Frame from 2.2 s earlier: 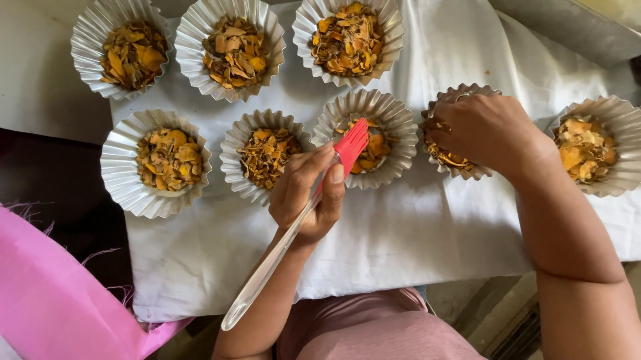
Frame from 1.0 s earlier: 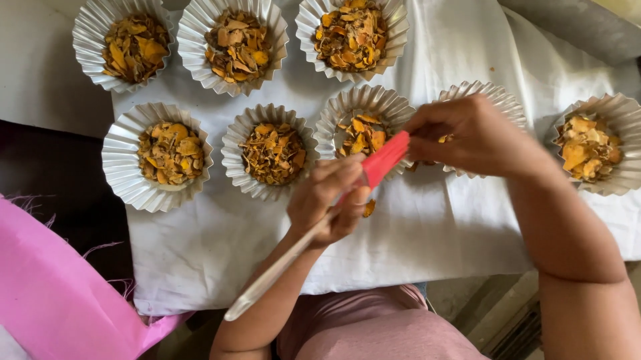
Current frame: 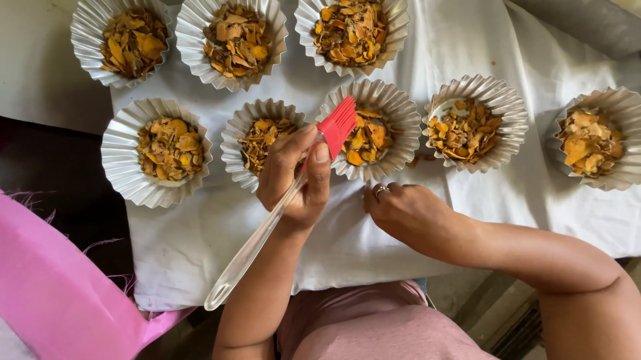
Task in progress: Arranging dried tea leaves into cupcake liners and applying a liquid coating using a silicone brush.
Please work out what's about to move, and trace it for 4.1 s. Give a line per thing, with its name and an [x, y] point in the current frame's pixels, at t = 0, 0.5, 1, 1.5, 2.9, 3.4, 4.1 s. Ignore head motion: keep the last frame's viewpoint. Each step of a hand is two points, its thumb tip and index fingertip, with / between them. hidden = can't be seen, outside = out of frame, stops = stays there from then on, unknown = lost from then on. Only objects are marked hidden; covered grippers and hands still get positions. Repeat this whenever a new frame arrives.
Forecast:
red silicone brush with clear handle: [283, 202] [321, 217] [286, 213] [296, 217] [283, 203] [286, 202] [313, 203]
pinch of dried orange leaves: hidden hidden hidden hidden hidden [454, 130] [391, 110]
left hand: [320, 148]/[312, 129] [358, 164]/[349, 148] [319, 159]/[308, 140] [333, 157]/[324, 140] [317, 146]/[309, 131] [323, 145]/[316, 131] [346, 161]/[344, 142]
right hand: [386, 201]/[381, 209] [382, 134]/[377, 126] [422, 119]/[415, 105] [460, 193]/[429, 155] [459, 117]/[487, 125] [470, 121]/[486, 140] [405, 123]/[396, 108]

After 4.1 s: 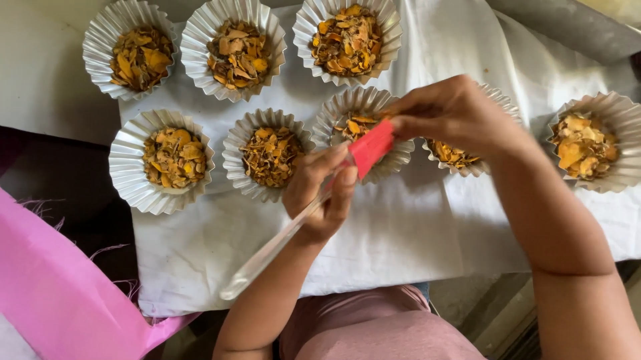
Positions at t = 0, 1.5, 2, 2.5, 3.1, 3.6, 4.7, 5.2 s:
red silicone brush with clear handle: [311, 208] [263, 206] [266, 204] [272, 202] [273, 206] [281, 209] [283, 201] [286, 190]
pinch of dried orange leaves: hidden hidden hidden hidden hidden [458, 119] [452, 100] [378, 107]
left hand: [342, 167]/[339, 149] [295, 147]/[289, 132] [299, 144]/[294, 130] [305, 147]/[299, 133] [309, 151]/[301, 136] [319, 153]/[313, 140] [326, 155]/[318, 137] [327, 142]/[322, 127]

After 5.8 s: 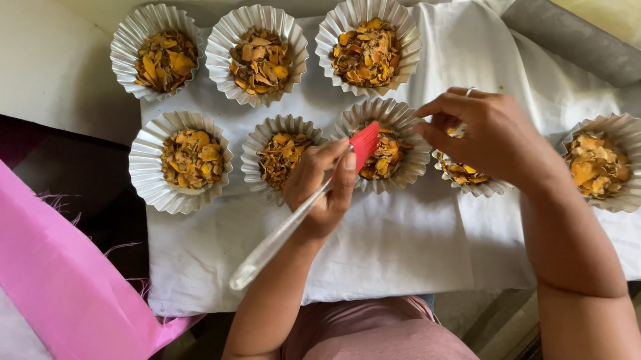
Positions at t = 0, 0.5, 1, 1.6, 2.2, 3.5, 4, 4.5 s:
red silicone brush with clear handle: [309, 205] [329, 217] [327, 215] [312, 190] [289, 197] [294, 204] stops
left hand: [350, 159]/[344, 144] [369, 168]/[363, 154] [365, 166]/[359, 152] [345, 159]/[347, 143] [329, 150]/[328, 135] [333, 152]/[331, 140] stops
right hand: [422, 130]/[418, 117] [468, 150]/[483, 151] [485, 134]/[492, 147] [404, 141]/[399, 130] [401, 140]/[399, 124] unknown

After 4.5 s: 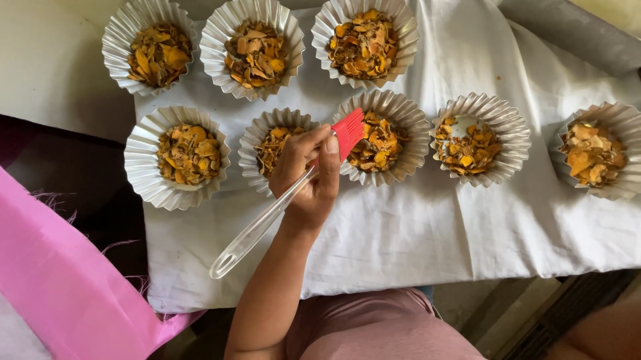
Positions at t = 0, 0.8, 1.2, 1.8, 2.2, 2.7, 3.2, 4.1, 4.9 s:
red silicone brush with clear handle: [290, 193] [290, 193] [295, 192] [299, 187] [300, 187] [277, 187] [298, 194] [312, 161] [290, 173]
pinch of dried orange leaves: hidden hidden [482, 133] [474, 119] [397, 121] hidden hidden hidden hidden
left hand: [329, 140]/[327, 130] [330, 144]/[326, 129] [336, 145]/[331, 131] [343, 150]/[340, 134] [346, 146]/[346, 130] [308, 139]/[309, 125] [337, 143]/[335, 129] [354, 128]/[356, 115] [333, 130]/[328, 114]
right hand: [582, 164]/[601, 134] [470, 148]/[481, 160] [492, 140]/[484, 127] [482, 130]/[473, 113] [405, 123]/[397, 115] [392, 139]/[375, 130] [456, 168]/[461, 133] [400, 119]/[399, 109] [438, 127]/[432, 115]

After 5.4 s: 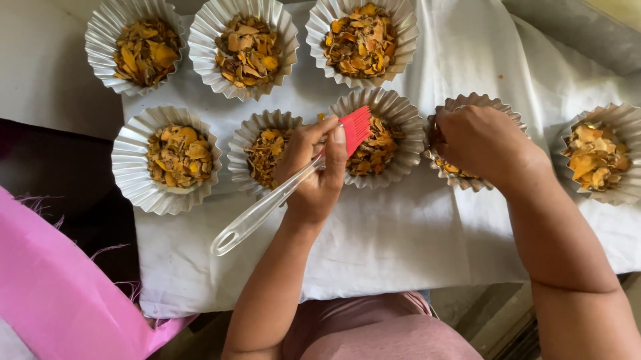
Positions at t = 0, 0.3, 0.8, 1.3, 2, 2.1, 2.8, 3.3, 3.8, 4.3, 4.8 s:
red silicone brush with clear handle: [293, 181] [293, 180] [301, 188] [287, 188] [288, 184] [287, 184] [284, 183] [283, 183] [300, 179] [273, 191] [280, 189]
pinch of dried orange leaves: hidden hidden [405, 127] [377, 127] hidden hidden hidden hidden hidden hidden hidden
pinch of dried orange leaves: hidden hidden hidden hidden hidden hidden hidden [451, 128] [394, 120] [370, 123] hidden
left hand: [337, 136]/[332, 120] [338, 135]/[334, 120] [347, 147]/[346, 134] [329, 136]/[327, 120] [331, 134]/[327, 118] [330, 135]/[326, 119] [326, 134]/[322, 118] [327, 134]/[322, 117] [337, 142]/[337, 126] [314, 139]/[313, 124] [322, 138]/[318, 121]
right hand: [438, 138]/[461, 144] [438, 142]/[463, 147] [396, 138]/[389, 127] [390, 140]/[379, 121] [449, 175]/[453, 129] [455, 162]/[457, 134] [477, 122]/[483, 139] [463, 124]/[456, 132] [391, 131]/[389, 118] [384, 135]/[378, 120] [469, 161]/[458, 124]

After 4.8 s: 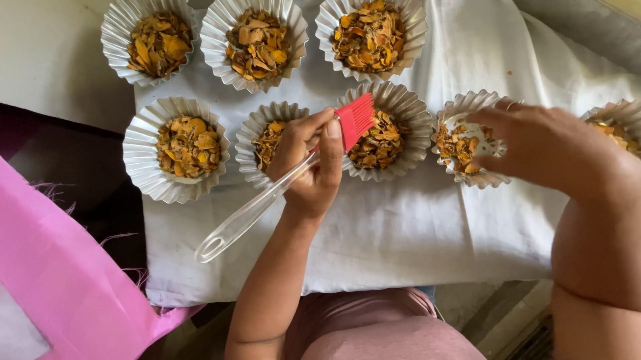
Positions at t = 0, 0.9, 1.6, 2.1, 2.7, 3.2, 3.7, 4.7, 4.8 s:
pinch of dried orange leaves: hidden [464, 138] [391, 111] hidden hidden hidden hidden hidden hidden
pinch of dried orange leaves: hidden hidden hidden hidden hidden [455, 142] [447, 145] [465, 125] [462, 124]
left hand: [330, 129]/[327, 113] [335, 128]/[331, 112] [337, 121]/[336, 109] [321, 117]/[321, 105] [335, 122]/[331, 109] stops
right hand: [477, 159]/[466, 122] [477, 149]/[471, 140] [396, 129]/[395, 109] [392, 127]/[390, 117] [461, 172]/[446, 131] [493, 155]/[481, 150] [449, 162]/[442, 121] [476, 128]/[475, 116] [473, 126]/[470, 118]

